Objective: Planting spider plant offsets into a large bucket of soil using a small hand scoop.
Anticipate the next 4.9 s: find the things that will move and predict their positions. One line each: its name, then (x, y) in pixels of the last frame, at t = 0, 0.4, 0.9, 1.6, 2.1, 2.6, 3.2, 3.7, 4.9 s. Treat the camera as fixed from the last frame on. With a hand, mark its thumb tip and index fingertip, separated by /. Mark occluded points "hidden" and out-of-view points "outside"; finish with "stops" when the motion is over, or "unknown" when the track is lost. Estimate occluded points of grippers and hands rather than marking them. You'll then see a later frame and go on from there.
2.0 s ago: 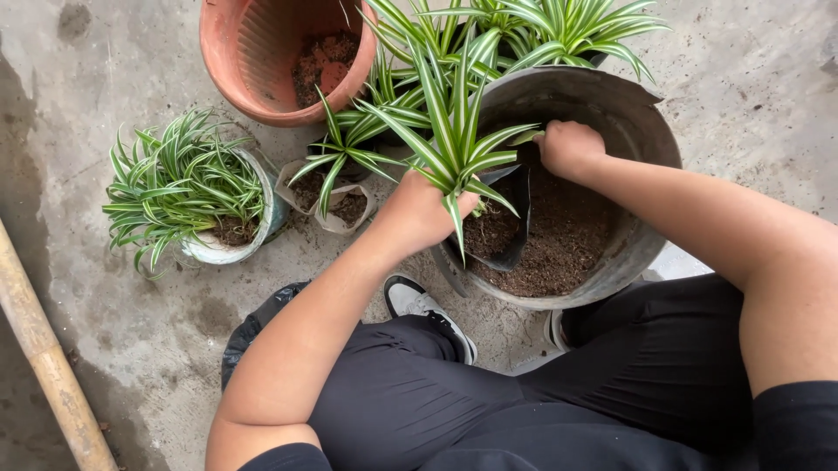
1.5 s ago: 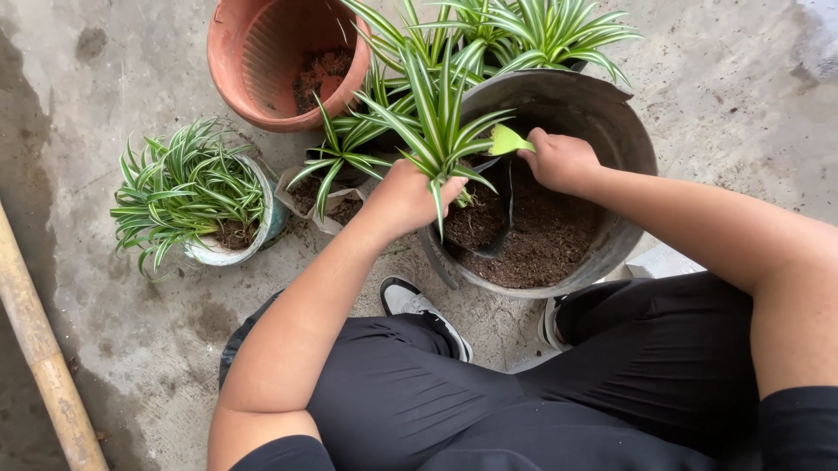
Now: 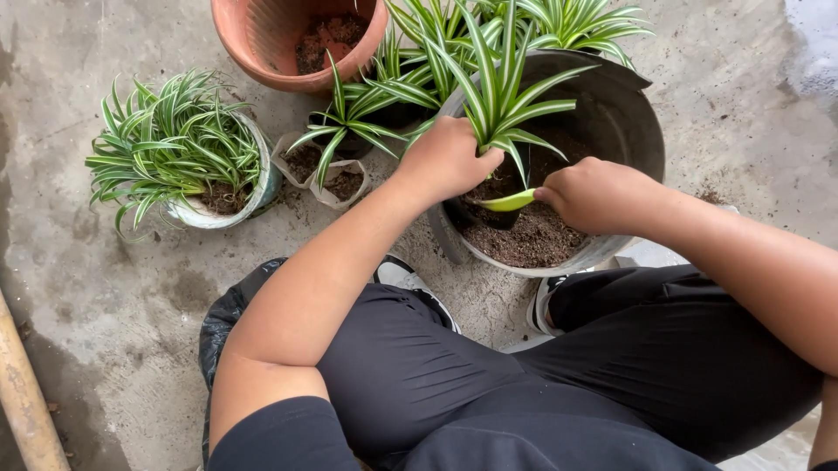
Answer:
striped spider plant offset: (495, 113) (499, 117) (496, 117) (478, 120) (476, 115) (487, 121) (480, 114) (472, 108) (480, 114)
small lime-green hand scoop: (513, 200) (502, 203) (511, 200) (556, 148) (568, 140) (558, 137) (541, 119) (570, 109) (528, 159)
left hand: (495, 141)/(479, 157) (496, 154)/(482, 166) (496, 148)/(479, 166) (485, 156)/(484, 147) (499, 138)/(490, 146) (503, 154)/(512, 123) (501, 144)/(497, 148) (486, 149)/(478, 134) (481, 151)/(475, 153)
right hand: (544, 192)/(558, 207) (525, 206)/(533, 204) (540, 204)/(541, 198) (576, 157)/(606, 159) (585, 149)/(595, 152) (564, 141)/(582, 150) (558, 125)/(562, 131) (593, 121)/(596, 124) (550, 172)/(558, 163)

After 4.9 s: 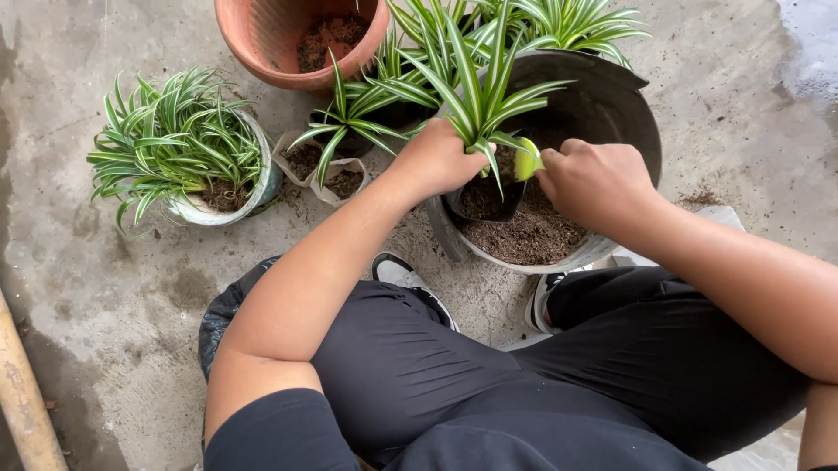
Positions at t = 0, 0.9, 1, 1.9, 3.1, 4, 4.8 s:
striped spider plant offset: (481, 114) (487, 125) (487, 141) (489, 121) (511, 131) (522, 129) (556, 146)
small lime-green hand scoop: (528, 158) (520, 158) (527, 160) (502, 204) (586, 161) (562, 170) hidden
left hand: (481, 150)/(475, 152) (497, 159)/(485, 163) (500, 161)/(485, 170) (495, 155)/(485, 143) (521, 164)/(505, 180) (532, 168)/(510, 124) (545, 177)/(547, 126)
right hand: (549, 171)/(558, 163) (555, 162)/(557, 161) (552, 157)/(553, 159) (537, 208)/(539, 206) (623, 161)/(657, 184) (578, 154)/(588, 166) (558, 159)/(568, 168)

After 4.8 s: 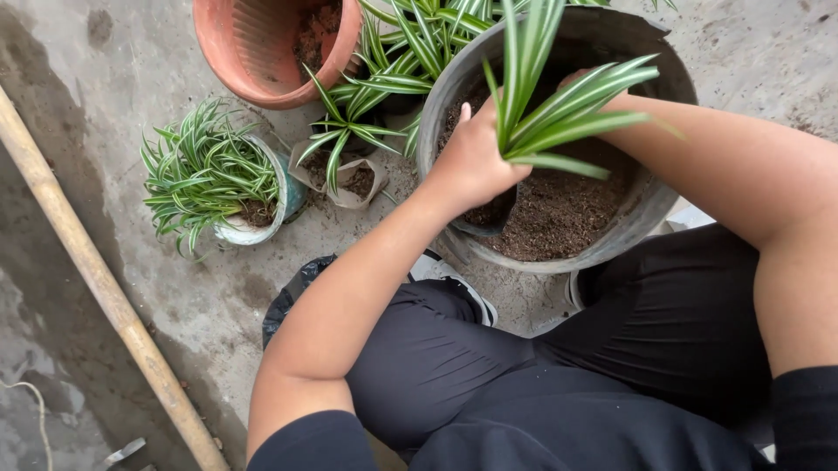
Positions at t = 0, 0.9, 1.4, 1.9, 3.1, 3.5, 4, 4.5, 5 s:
striped spider plant offset: (534, 115) (543, 273) (543, 283) (524, 257) (513, 246) (513, 258) (510, 256) (509, 264) (522, 269)
small lime-green hand scoop: hidden (548, 99) (523, 97) (564, 76) (473, 161) (469, 185) (473, 190) (467, 191) (477, 171)
left hand: (526, 155)/(521, 93) (538, 265)/(541, 254) (550, 264)/(558, 259) (556, 273)/(557, 268) (558, 271)/(578, 260) (552, 276)/(577, 262) (550, 264)/(578, 263) (545, 258)/(580, 257) (543, 277)/(570, 253)
right hand: (571, 103)/(586, 110) (559, 106)/(576, 117) (550, 104)/(549, 107) (597, 83)/(611, 82) (525, 144)/(540, 154) (509, 166)/(520, 171) (508, 162)/(521, 180) (502, 165)/(517, 183) (516, 155)/(516, 157)

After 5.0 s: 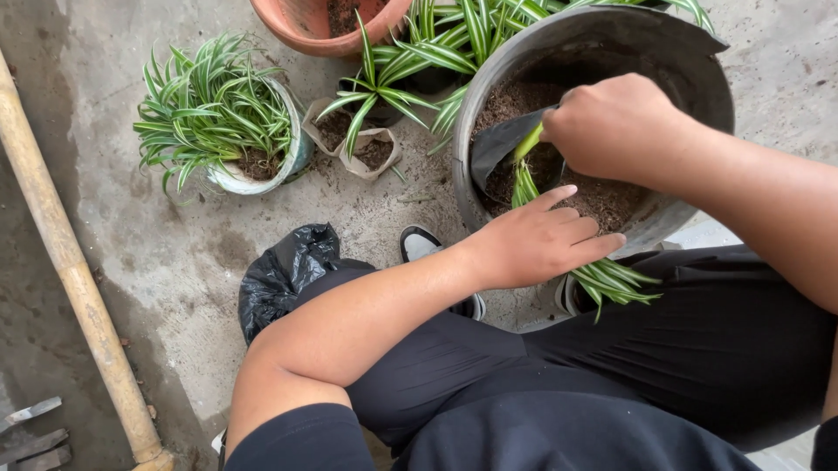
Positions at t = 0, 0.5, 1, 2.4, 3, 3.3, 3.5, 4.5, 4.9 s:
striped spider plant offset: (560, 242) (561, 243) (552, 241) (504, 100) (501, 58) (494, 53) (489, 53) (488, 59) (492, 64)
small lime-green hand scoop: (529, 140) (549, 134) (565, 137) (541, 180) (524, 172) (510, 175) (512, 168) (535, 167) (548, 145)
left hand: (579, 253)/(616, 233) (571, 250)/(592, 238) (525, 221)/(544, 212) (517, 112)/(521, 115) (516, 117)/(525, 80) (516, 118)/(520, 91) (507, 113)/(511, 103) (504, 117)/(509, 112) (506, 122)/(508, 118)
right hand: (575, 130)/(572, 134) (587, 126)/(609, 130) (597, 124)/(627, 134) (588, 168)/(599, 180) (568, 167)/(535, 157) (553, 179)/(519, 161) (564, 177)/(522, 159) (577, 168)/(561, 156) (584, 144)/(583, 141)

